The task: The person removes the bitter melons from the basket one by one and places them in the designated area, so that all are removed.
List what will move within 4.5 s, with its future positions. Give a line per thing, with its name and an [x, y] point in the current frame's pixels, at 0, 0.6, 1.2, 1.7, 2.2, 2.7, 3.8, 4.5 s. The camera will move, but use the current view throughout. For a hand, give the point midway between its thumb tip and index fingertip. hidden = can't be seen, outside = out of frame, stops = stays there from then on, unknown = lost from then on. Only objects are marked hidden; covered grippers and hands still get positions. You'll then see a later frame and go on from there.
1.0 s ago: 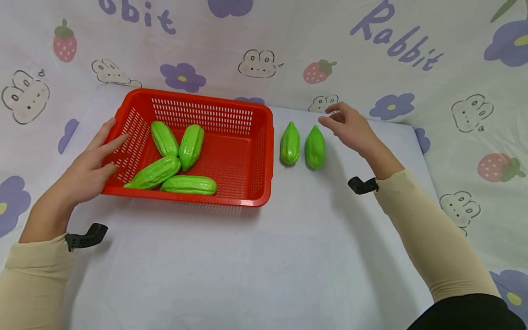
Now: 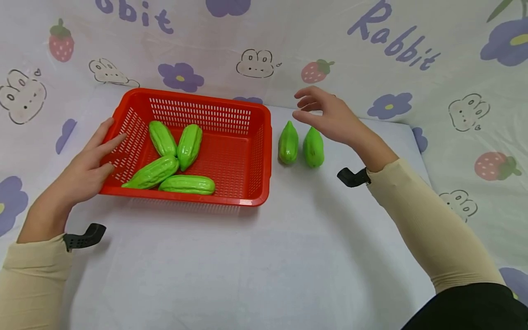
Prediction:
right hand: [297, 112] [279, 107] [253, 110] [239, 117] [225, 122] [208, 123] [198, 138] [198, 144]

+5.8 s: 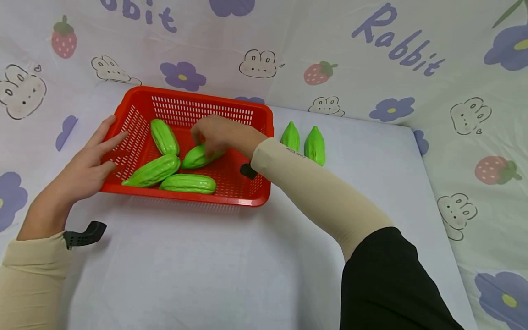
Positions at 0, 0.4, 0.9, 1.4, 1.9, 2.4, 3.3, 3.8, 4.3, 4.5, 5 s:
green bitter melon: [201, 155] [205, 151] [208, 149] [207, 146] [209, 140] [212, 136] [217, 127] [227, 123] [244, 119] [248, 118] [265, 118]
right hand: [213, 153] [211, 149] [211, 145] [210, 140] [214, 135] [216, 131] [223, 122] [234, 117] [250, 114] [254, 114] [271, 112]

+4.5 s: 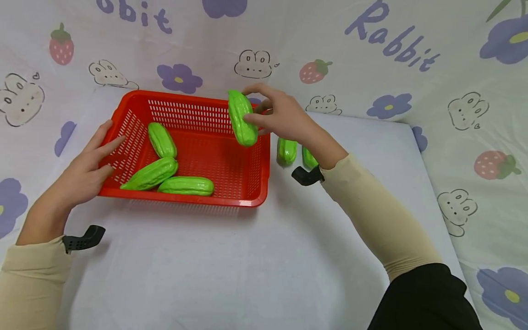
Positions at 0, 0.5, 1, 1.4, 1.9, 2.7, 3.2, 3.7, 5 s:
green bitter melon: [243, 118] [260, 117] [280, 116] [293, 115] [307, 116] [323, 120] [329, 123] [335, 126] [337, 142]
right hand: [249, 114] [267, 112] [285, 110] [299, 110] [312, 110] [327, 114] [332, 118] [337, 121] [339, 137]

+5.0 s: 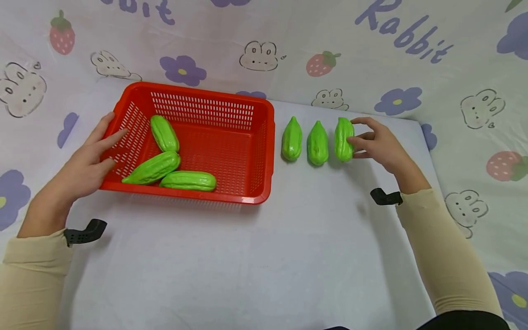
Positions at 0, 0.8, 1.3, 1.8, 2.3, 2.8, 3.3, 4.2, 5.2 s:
green bitter melon: [344, 139] [343, 147] stops
right hand: [346, 134] [342, 141] [342, 142] [342, 142] [344, 141] [351, 132] [344, 120] [329, 109] [292, 107]

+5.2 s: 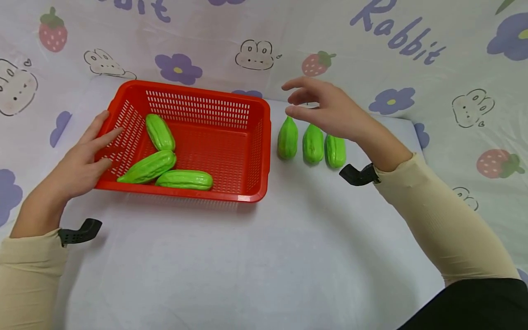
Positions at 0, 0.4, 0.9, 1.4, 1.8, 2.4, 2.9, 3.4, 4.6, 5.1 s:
right hand: [288, 107] [269, 110] [246, 114] [232, 121] [218, 127] [205, 139] [197, 145] [193, 151] [190, 175] [190, 178]

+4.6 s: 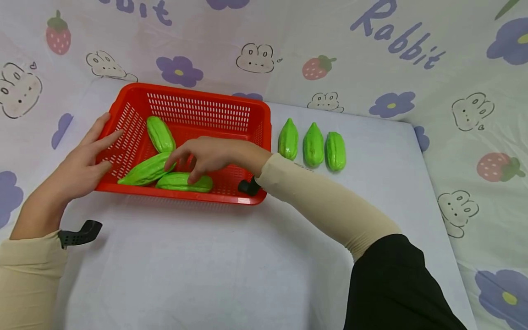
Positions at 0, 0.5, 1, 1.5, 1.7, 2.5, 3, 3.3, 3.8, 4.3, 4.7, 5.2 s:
green bitter melon: [185, 182] [184, 182] [185, 181] [186, 172] [188, 169] [194, 149] [204, 131] [213, 129] [222, 125] [232, 123] [237, 124] [248, 126]
right hand: [190, 177] [190, 180] [191, 179] [193, 170] [195, 165] [202, 145] [214, 128] [221, 125] [231, 122] [239, 120] [245, 121] [257, 123]

